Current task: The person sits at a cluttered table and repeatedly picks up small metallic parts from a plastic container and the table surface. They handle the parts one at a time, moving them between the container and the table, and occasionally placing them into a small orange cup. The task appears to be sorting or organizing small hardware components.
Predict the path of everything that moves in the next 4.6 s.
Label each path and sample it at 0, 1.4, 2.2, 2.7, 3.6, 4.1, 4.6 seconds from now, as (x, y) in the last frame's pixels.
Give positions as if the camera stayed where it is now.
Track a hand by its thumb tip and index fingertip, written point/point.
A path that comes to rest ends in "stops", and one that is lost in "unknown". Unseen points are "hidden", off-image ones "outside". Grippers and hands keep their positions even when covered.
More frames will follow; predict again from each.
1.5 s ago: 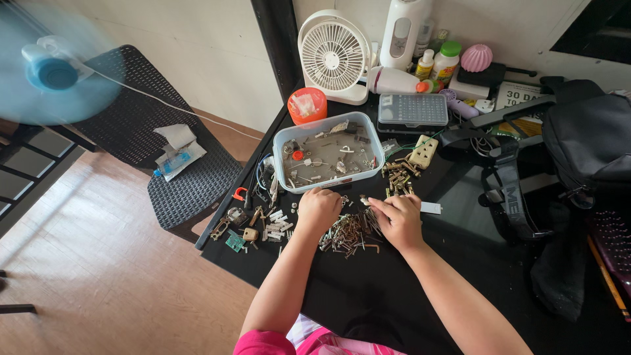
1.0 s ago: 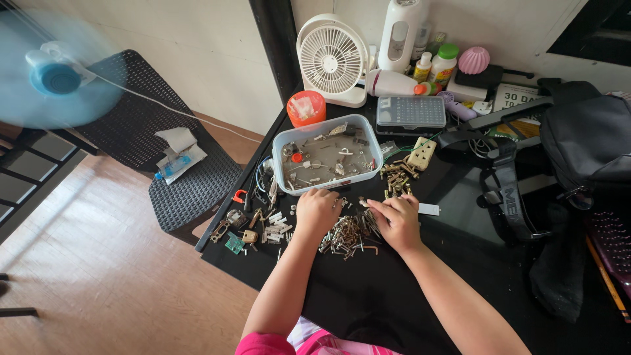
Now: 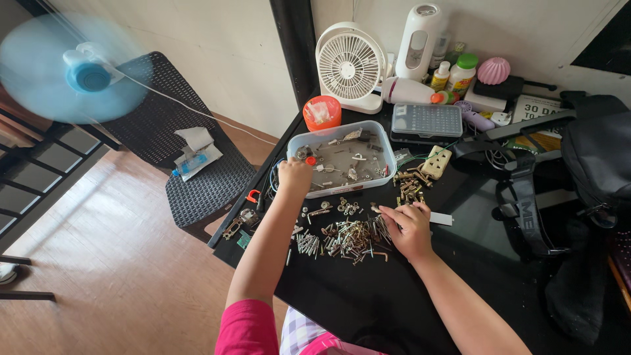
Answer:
small dark screw: hidden hidden (358, 192) (374, 208) stops
left hand: (303, 177)/(303, 176) (308, 188)/(305, 179) (358, 200)/(354, 194) (373, 219)/(371, 206) (371, 222)/(371, 205) (371, 223)/(371, 206) (371, 220)/(370, 194)

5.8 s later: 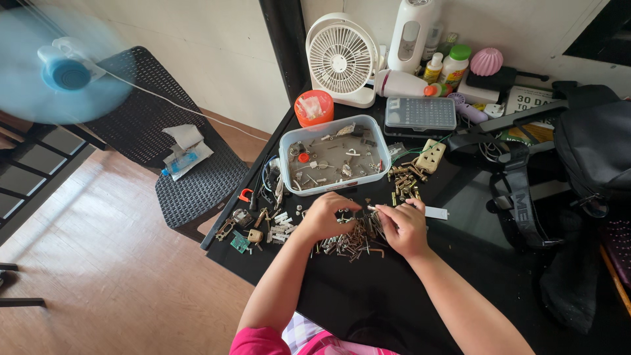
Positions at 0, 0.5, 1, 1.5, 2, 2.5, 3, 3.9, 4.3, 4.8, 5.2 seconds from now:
left hand: (351, 223)/(359, 207) (321, 192)/(320, 179) (299, 183)/(299, 180) (301, 177)/(302, 176) (303, 182)/(301, 179) (303, 180)/(306, 181) (305, 182)/(307, 182) (368, 205)/(368, 201) (370, 207)/(370, 204) (369, 204)/(371, 203) (361, 195)/(362, 195)

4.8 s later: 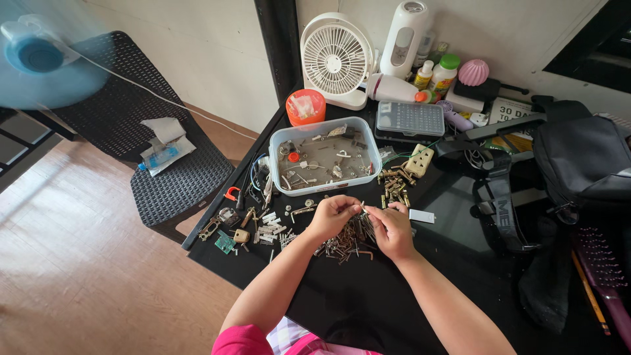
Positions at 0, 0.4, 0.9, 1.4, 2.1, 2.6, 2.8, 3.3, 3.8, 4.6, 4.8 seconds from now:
left hand: (358, 207)/(360, 206) (351, 197)/(352, 198) (297, 224)/(295, 221) (290, 238)/(287, 234) (289, 196)/(286, 191) (301, 177)/(303, 176) (299, 177)/(303, 176) (300, 177)/(301, 177) (300, 176)/(299, 173) (353, 214)/(351, 216) (352, 214)/(350, 216)

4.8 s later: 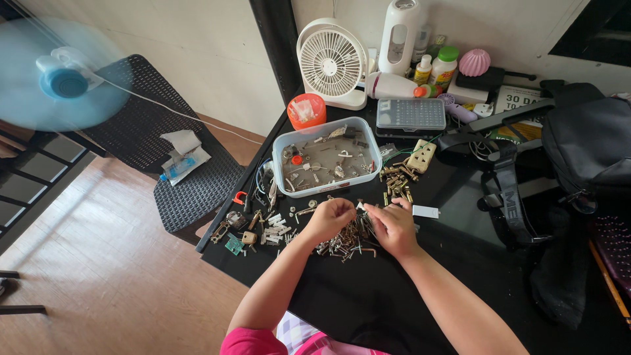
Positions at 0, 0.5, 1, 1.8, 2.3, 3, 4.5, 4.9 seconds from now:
left hand: (354, 212)/(353, 214) (356, 210)/(356, 216) (356, 212)/(360, 215) (360, 220)/(365, 200) (361, 227)/(361, 198) (306, 250)/(315, 221) (297, 261)/(307, 230) (323, 228)/(326, 204)

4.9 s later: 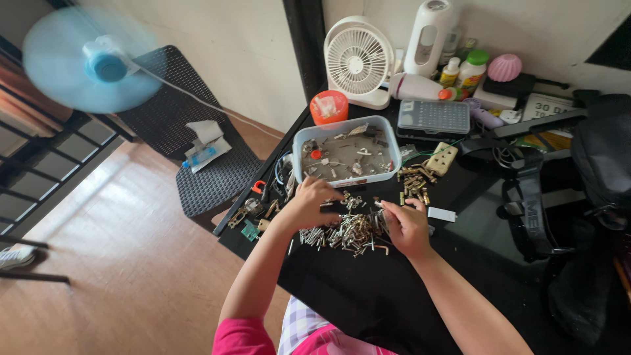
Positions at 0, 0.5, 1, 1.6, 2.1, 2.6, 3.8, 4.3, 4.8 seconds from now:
silver metal pin: hidden hidden hidden hidden hidden (372, 195) (373, 205) (374, 212) (374, 211)
left hand: (338, 222)/(342, 199) (334, 140)/(336, 138) (340, 135)/(340, 136) (340, 137)/(340, 139) (346, 150)/(344, 149) (366, 202)/(368, 204) (367, 214)/(370, 216) (371, 218)/(374, 222) (371, 218)/(373, 220)

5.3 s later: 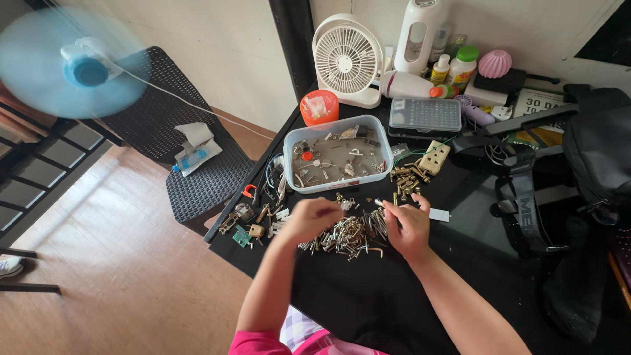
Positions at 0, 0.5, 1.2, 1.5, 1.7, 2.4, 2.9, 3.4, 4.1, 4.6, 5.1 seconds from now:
left hand: (340, 215)/(340, 211) (293, 237)/(290, 237) (298, 233)/(294, 228) (312, 243)/(299, 224) (311, 243)/(300, 225) (282, 251)/(279, 241) (300, 212)/(292, 203) (327, 142)/(327, 138) stops

